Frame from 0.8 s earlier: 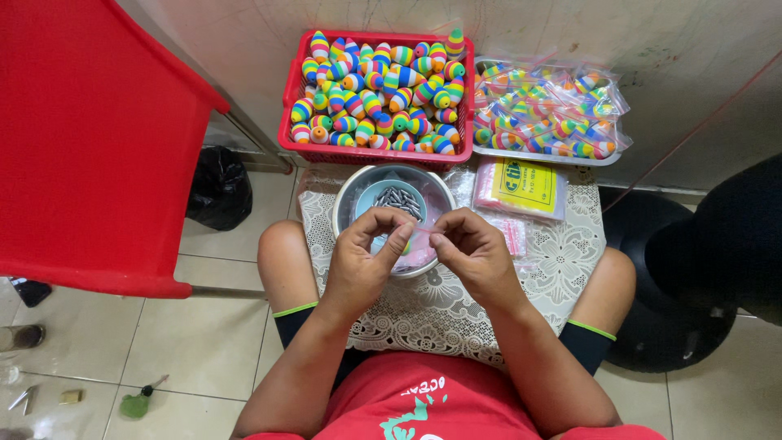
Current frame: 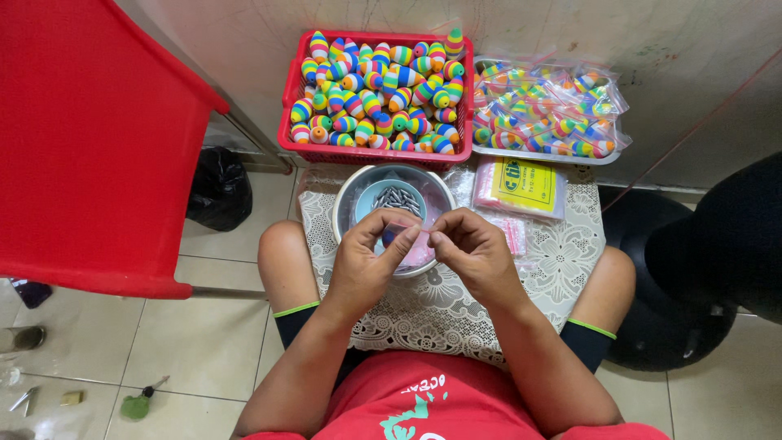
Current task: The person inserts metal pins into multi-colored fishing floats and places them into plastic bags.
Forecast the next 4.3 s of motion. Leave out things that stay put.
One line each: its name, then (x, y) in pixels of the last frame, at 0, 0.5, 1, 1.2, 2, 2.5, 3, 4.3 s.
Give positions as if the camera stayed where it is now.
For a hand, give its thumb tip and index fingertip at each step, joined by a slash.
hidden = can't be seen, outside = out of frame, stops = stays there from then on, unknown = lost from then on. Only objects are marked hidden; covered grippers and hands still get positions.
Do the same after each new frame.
rainbow-striped float in a small clear zip bag: (402, 241) (400, 247) (403, 248) (405, 250) (412, 256) (427, 252) (424, 258) (507, 185)
left hand: (417, 228)/(418, 228) (427, 238)/(422, 237) (428, 247)/(423, 245) (428, 247)/(428, 247) (413, 247)/(407, 244) (420, 258)/(416, 222) (433, 259)/(431, 258) (421, 237)/(412, 204)
right hand: (431, 236)/(431, 232) (426, 246)/(425, 240) (427, 254)/(426, 246) (431, 252)/(428, 247) (437, 259)/(434, 258) (456, 256)/(456, 257) (441, 264)/(439, 259) (531, 184)/(523, 179)

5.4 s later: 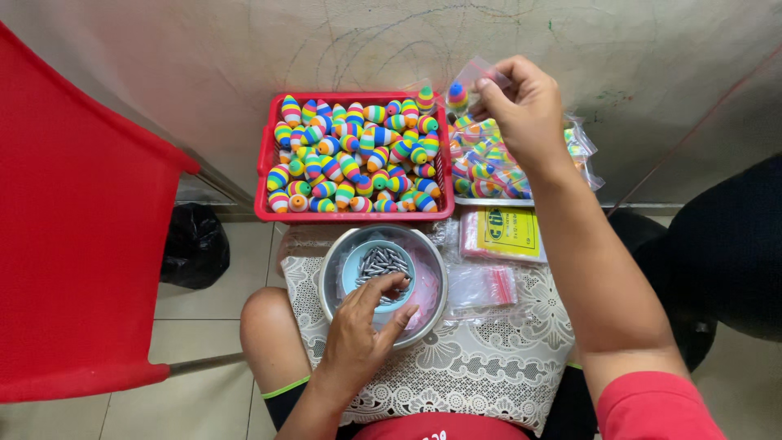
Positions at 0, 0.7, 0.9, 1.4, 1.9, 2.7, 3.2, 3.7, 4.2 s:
rainbow-striped float in a small clear zip bag: (461, 94) (391, 90) (386, 97) (394, 101) stops
left hand: (413, 309)/(404, 280) (414, 314)/(407, 285) (415, 314)/(409, 284) (405, 311)/(398, 282) (384, 317)/(371, 290) (485, 380)/(473, 328) (479, 369)/(471, 327) (475, 371)/(470, 334) (420, 344)/(412, 336)
right hand: (477, 81)/(482, 88) (405, 87)/(403, 85) (398, 87)/(399, 87) (409, 78)/(410, 61) (547, 235)/(544, 223) (513, 309)/(520, 302) (502, 318)/(513, 313) (483, 326)/(491, 311) (457, 324)/(460, 307)

